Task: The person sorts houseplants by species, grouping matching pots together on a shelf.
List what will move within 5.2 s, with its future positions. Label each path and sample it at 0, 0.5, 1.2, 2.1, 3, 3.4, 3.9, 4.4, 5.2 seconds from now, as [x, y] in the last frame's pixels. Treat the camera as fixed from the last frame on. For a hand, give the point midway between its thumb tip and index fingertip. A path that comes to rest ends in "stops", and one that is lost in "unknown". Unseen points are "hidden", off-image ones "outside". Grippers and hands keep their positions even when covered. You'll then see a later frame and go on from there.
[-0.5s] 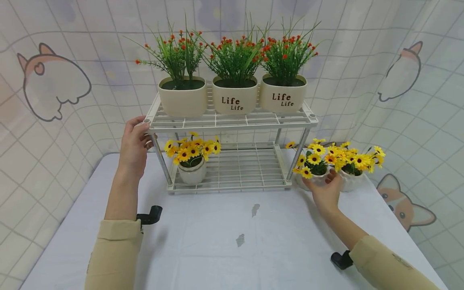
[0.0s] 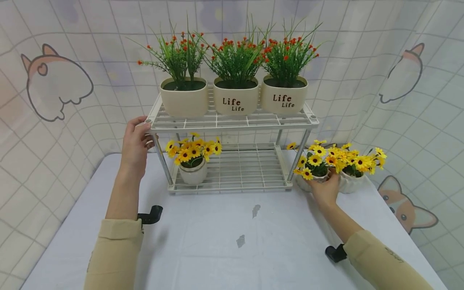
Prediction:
yellow flowers in white ceramic pot: [314, 168] [314, 169] [317, 174] [288, 187] [248, 169] [237, 163] [231, 160] stops
right hand: [314, 171] [315, 171] [320, 178] [288, 188] [249, 171] [239, 167] [232, 163] [236, 167] [274, 181]

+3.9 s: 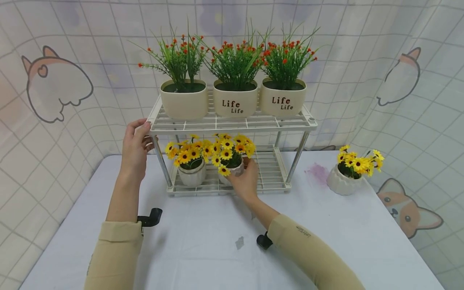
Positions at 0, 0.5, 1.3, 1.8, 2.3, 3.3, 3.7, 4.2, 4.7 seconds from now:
yellow flowers in white textured pot: [349, 172] [349, 172] [349, 172] [349, 172] [349, 172] [350, 171] [350, 173] [347, 176] [331, 184]
right hand: [231, 164] [235, 168] [273, 183] [318, 179] [347, 177] [345, 168] [346, 169] [344, 172] [329, 181]

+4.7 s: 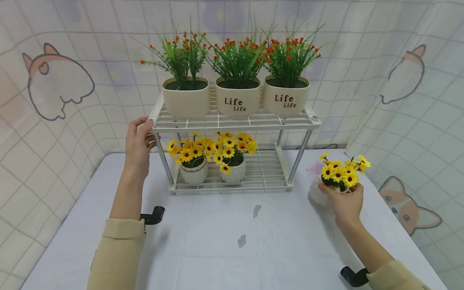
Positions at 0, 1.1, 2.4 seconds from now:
yellow flowers in white textured pot: [334, 183] [285, 183] [270, 159]
right hand: [331, 180] [281, 181] [268, 159]

